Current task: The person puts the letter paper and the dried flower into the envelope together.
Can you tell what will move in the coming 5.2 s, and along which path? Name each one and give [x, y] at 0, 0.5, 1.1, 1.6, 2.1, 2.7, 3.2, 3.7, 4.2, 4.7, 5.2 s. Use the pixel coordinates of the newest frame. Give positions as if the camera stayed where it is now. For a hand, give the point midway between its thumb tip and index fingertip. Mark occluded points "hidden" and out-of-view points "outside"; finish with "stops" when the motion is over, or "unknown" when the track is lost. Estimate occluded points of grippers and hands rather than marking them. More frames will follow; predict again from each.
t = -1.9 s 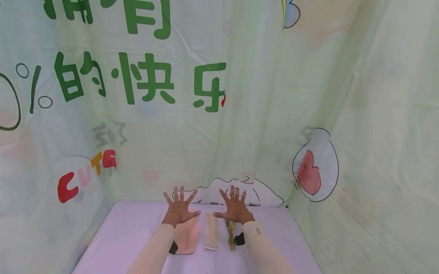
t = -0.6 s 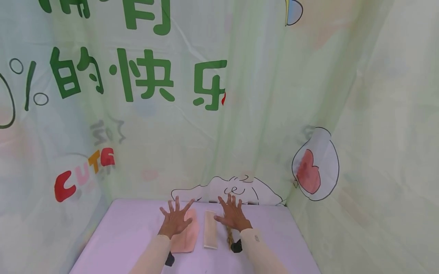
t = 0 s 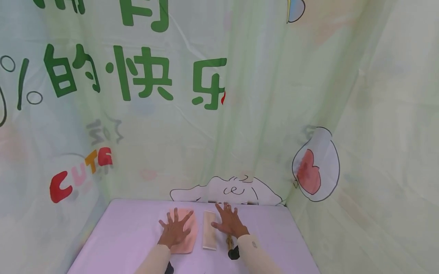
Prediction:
folded beige letter paper: [209, 231] [209, 231] [209, 231] [209, 231] [209, 231] [209, 231] [209, 231] [209, 231] [208, 230] [209, 220] [199, 221]
left hand: [202, 219] [199, 224] [197, 227] stops
right hand: [224, 213] [222, 217] [221, 222] [220, 220] [226, 219] [224, 225] [223, 227] [225, 228] [226, 225] [225, 217] [214, 217]

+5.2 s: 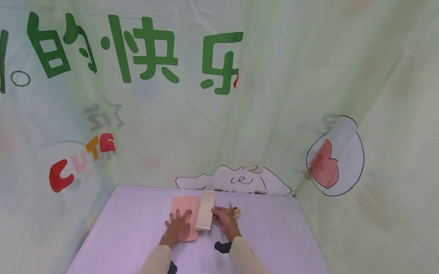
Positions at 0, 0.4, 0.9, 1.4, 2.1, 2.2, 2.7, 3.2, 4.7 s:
folded beige letter paper: [205, 211] [198, 215] [197, 216] [194, 216] [192, 216] [192, 215] hidden hidden hidden
right hand: [221, 208] [214, 213] [213, 214] [212, 214] [207, 214] [206, 214] [202, 215] [201, 214] [243, 200]

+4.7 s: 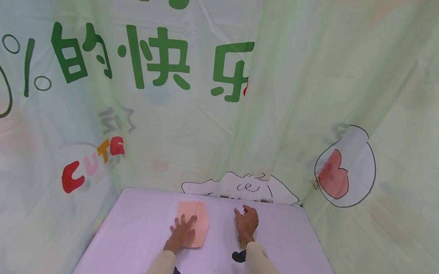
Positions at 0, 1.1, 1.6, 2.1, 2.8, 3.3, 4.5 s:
small dried flower bouquet: hidden [242, 224] [242, 224] [229, 218] [206, 216] [202, 221] [197, 221]
right hand: [249, 207] [252, 227] [251, 225] [237, 219] [214, 216] [211, 221] [206, 219]

